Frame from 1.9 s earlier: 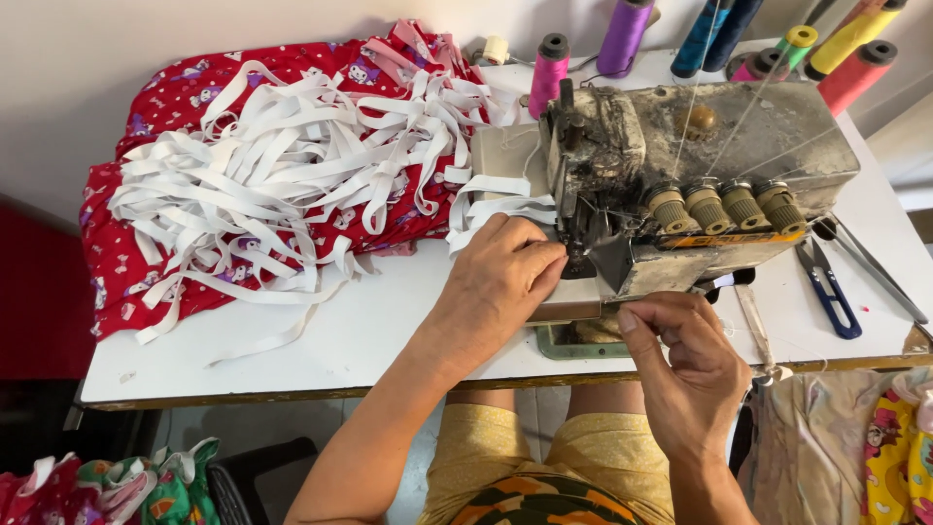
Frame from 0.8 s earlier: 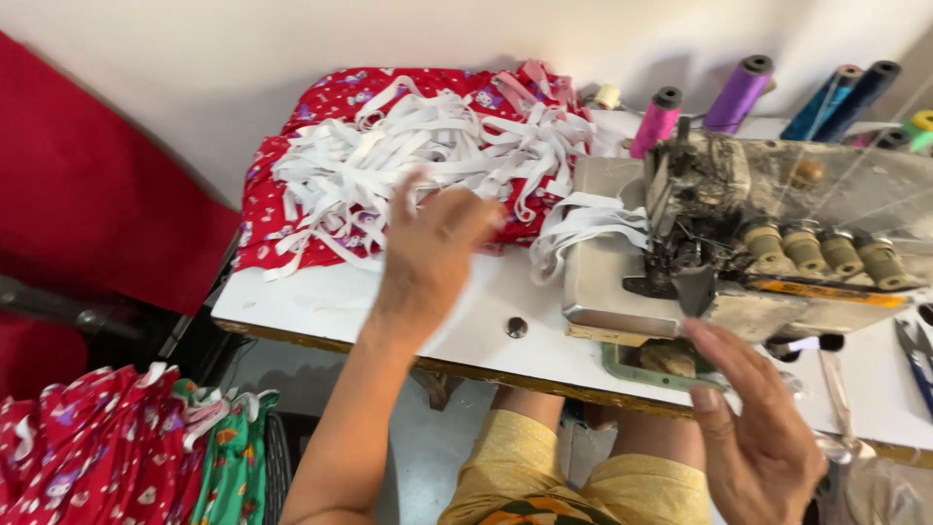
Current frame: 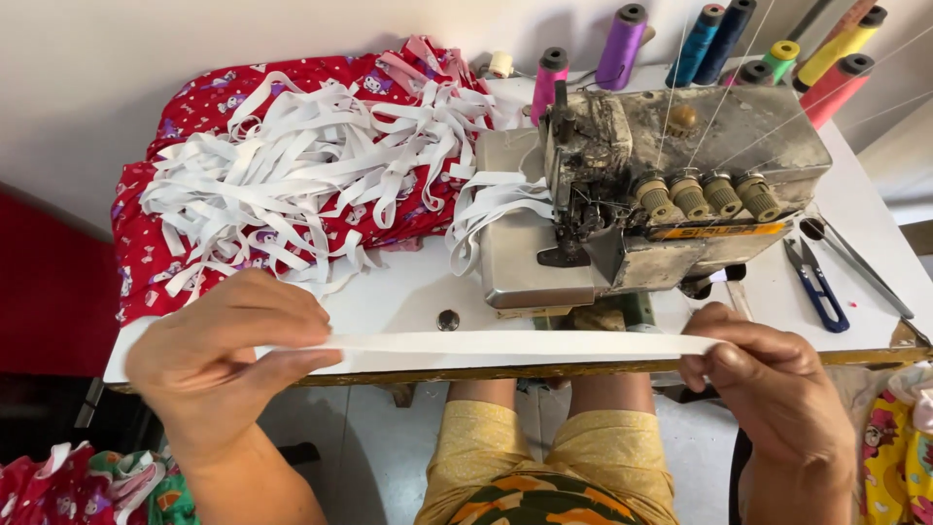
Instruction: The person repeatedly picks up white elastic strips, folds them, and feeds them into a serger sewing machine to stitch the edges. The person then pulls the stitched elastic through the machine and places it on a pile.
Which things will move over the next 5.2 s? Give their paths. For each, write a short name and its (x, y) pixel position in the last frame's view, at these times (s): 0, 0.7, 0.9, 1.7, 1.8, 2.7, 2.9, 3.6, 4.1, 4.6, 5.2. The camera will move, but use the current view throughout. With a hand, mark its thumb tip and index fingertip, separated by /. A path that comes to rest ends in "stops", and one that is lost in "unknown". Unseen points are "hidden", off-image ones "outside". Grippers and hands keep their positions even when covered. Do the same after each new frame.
white elastic strip: (503, 343) (562, 321) (591, 325) (570, 309) (567, 308) (572, 274) (565, 263) (540, 220) (506, 228) stops
white elastic strip: hidden hidden hidden hidden hidden hidden hidden hidden hidden (336, 251) (538, 335)
left hand: (337, 357)/(313, 333) (524, 328)/(536, 300) (580, 322)/(589, 303) (583, 310)/(596, 276) (582, 306)/(593, 268) (549, 254)/(550, 252) (550, 250)/(551, 243) (548, 250)/(548, 250) (403, 233)/(391, 214) (312, 269)/(337, 224) (550, 355)/(554, 336)
right hand: (724, 355)/(695, 341) (617, 319)/(629, 308) (604, 317)/(603, 303) (614, 306)/(605, 293) (612, 297)/(606, 284) (591, 263)/(589, 262) (599, 270)/(599, 267) (623, 297)/(621, 296) (662, 317)/(668, 316) (593, 358)/(591, 346) (557, 384)/(559, 352)

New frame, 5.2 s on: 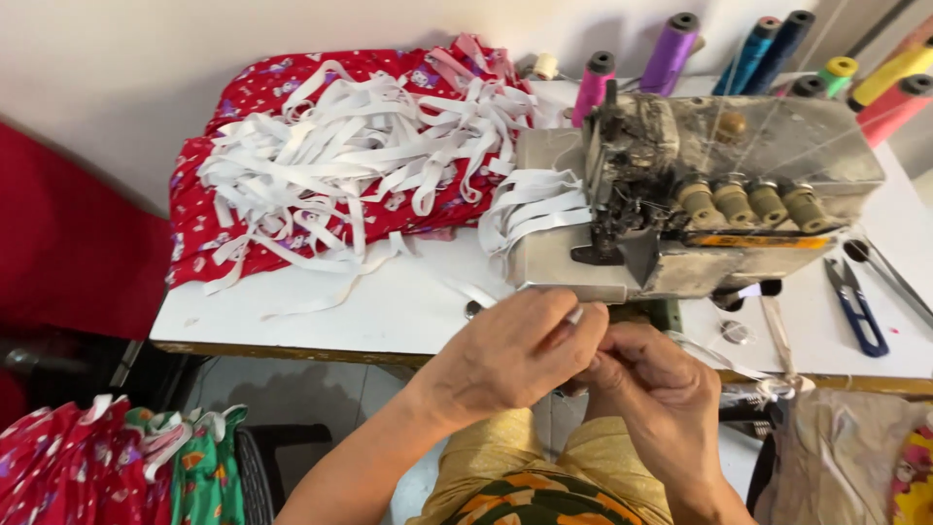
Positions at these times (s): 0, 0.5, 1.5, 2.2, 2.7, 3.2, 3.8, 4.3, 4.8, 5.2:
white elastic strip: (574, 315) (695, 315) (604, 320) (594, 316) (589, 291) (603, 272) (598, 256) (586, 220) (580, 209) (546, 229)
left hand: (585, 333)/(592, 313) (513, 332)/(526, 308) (572, 308)/(577, 296) (620, 303)/(627, 297) (607, 276)/(611, 265) (592, 253)/(594, 252) (593, 239)/(594, 232) (592, 240)/(594, 240) (588, 226)/(584, 230) (451, 219)/(452, 201)
right hand: (589, 364)/(592, 335) (915, 329)/(910, 324) (641, 329)/(645, 308) (650, 317)/(645, 300) (629, 287)/(633, 272) (620, 260)/(623, 259) (653, 263)/(659, 266) (660, 279)/(664, 282) (664, 291)/(668, 294) (705, 321)/(715, 321)

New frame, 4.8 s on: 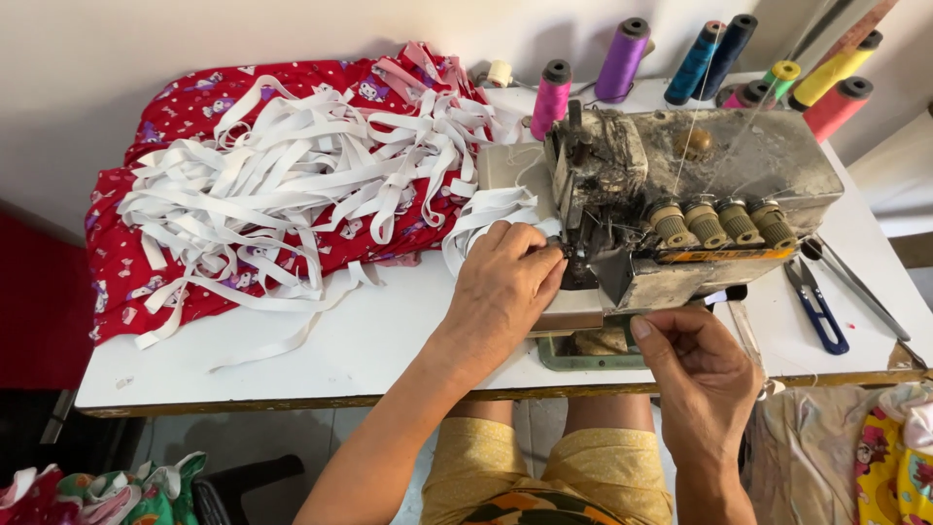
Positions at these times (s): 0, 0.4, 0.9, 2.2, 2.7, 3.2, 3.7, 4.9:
white elastic strip: (545, 229) (514, 251) stops
white elastic strip: hidden hidden (283, 227) (602, 370) (406, 475) (485, 392) (571, 355) (592, 290)
left hand: (558, 260)/(554, 265) (409, 262)/(409, 243) (281, 224)/(277, 203) (446, 371)/(465, 353) (222, 501)/(243, 482) (386, 360)/(385, 356) (589, 359)/(591, 349) (575, 292)/(583, 288)
right hand: (641, 324)/(645, 326) (683, 350)/(692, 349) (672, 351)/(681, 353) (787, 403)/(765, 409) (624, 438)/(610, 444) (616, 372)/(613, 362) (612, 360)/(608, 343) (600, 289)/(603, 279)

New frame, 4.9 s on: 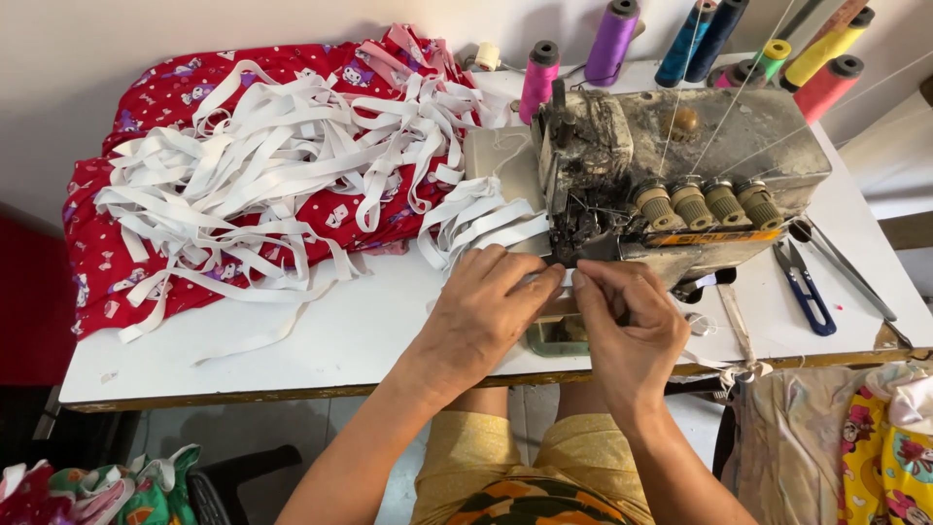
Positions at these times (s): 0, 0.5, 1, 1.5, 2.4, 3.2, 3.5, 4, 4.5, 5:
white elastic strip: (569, 277) (566, 270) (539, 230) (532, 219) (499, 234) stops
white elastic strip: hidden hidden hidden hidden (528, 366) (632, 406) (642, 383) (544, 351) (467, 366) (578, 340)
left hand: (551, 280)/(558, 276) (541, 272)/(547, 262) (542, 267)/(543, 262) (528, 254)/(523, 248) (504, 336)/(526, 325) (587, 435)/(618, 334) (510, 442)/(539, 405) (333, 406)/(313, 380) (308, 349)/(314, 351) (562, 350)/(572, 333)
right hand: (577, 276)/(579, 266) (592, 268)/(589, 265) (613, 295)/(614, 288) (630, 319)/(634, 311) (544, 397)/(531, 350) (688, 400)/(651, 418) (895, 341)/(868, 350) (796, 334)/(786, 328) (642, 335)/(638, 326) (592, 347)/(581, 330)

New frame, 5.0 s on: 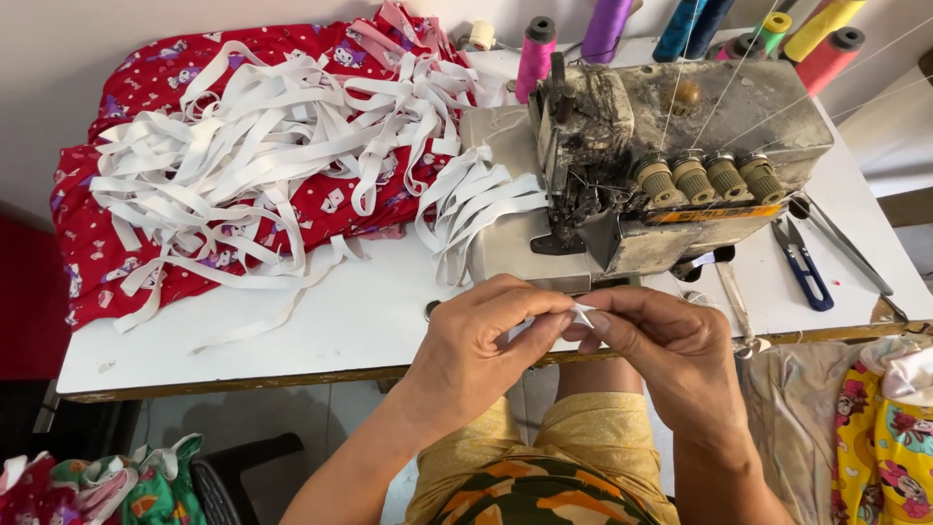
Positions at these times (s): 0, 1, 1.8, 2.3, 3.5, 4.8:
white elastic strip: (577, 315) (571, 262) (556, 246) (531, 209) (503, 207) (503, 207)
white elastic strip: hidden hidden hidden hidden (288, 154) (519, 402)
left hand: (562, 324)/(572, 305) (556, 266)/(569, 257) (548, 244)/(553, 233) (550, 244)/(553, 238) (304, 165)/(295, 159) outside/(379, 518)
right hand: (592, 321)/(580, 305) (582, 259)/(581, 252) (597, 264)/(601, 259) (617, 283)/(619, 278) (650, 337)/(659, 334) (706, 305)/(704, 297)

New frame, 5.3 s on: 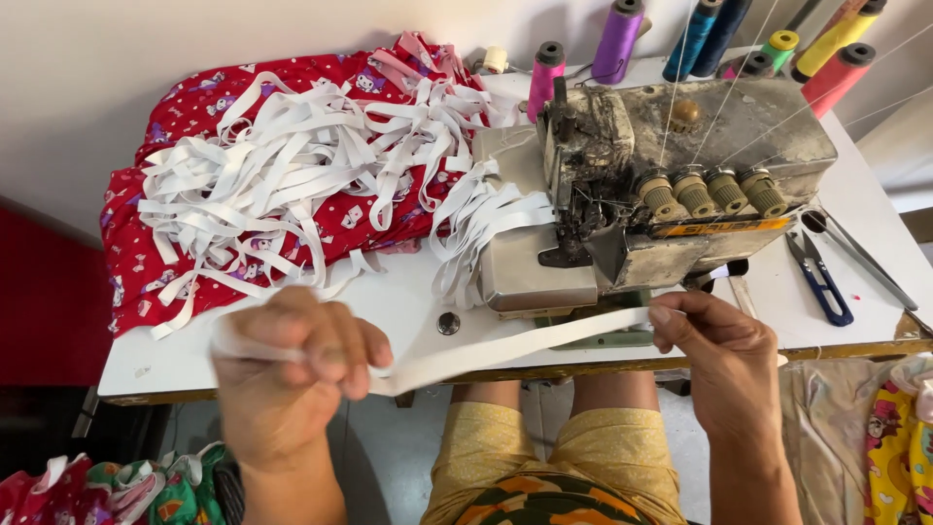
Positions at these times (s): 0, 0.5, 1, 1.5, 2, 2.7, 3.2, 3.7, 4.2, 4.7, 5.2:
white elastic strip: (488, 351) (574, 318) (568, 319) (568, 304) (572, 268) (568, 257) (540, 218) (535, 208) (497, 220) stops
white elastic strip: hidden hidden hidden hidden hidden hidden hidden hidden hidden (295, 242) (601, 347)
left hand: (338, 366)/(323, 346) (592, 329)/(593, 318) (582, 321)/(580, 316) (580, 307)/(587, 272) (556, 267)/(560, 264) (558, 254)/(563, 246) (560, 252)/(560, 245) (544, 249)/(543, 231) (315, 155)/(299, 144) (239, 156)/(248, 159) (568, 366)/(595, 354)
right hand: (654, 312)/(653, 301) (614, 321)/(608, 303) (600, 326)/(589, 307) (605, 306)/(598, 290) (588, 268)/(587, 258) (623, 285)/(624, 280) (639, 292)/(639, 288) (647, 304)/(652, 297) (682, 335)/(690, 333) (640, 349)/(640, 341) (605, 366)/(585, 331)

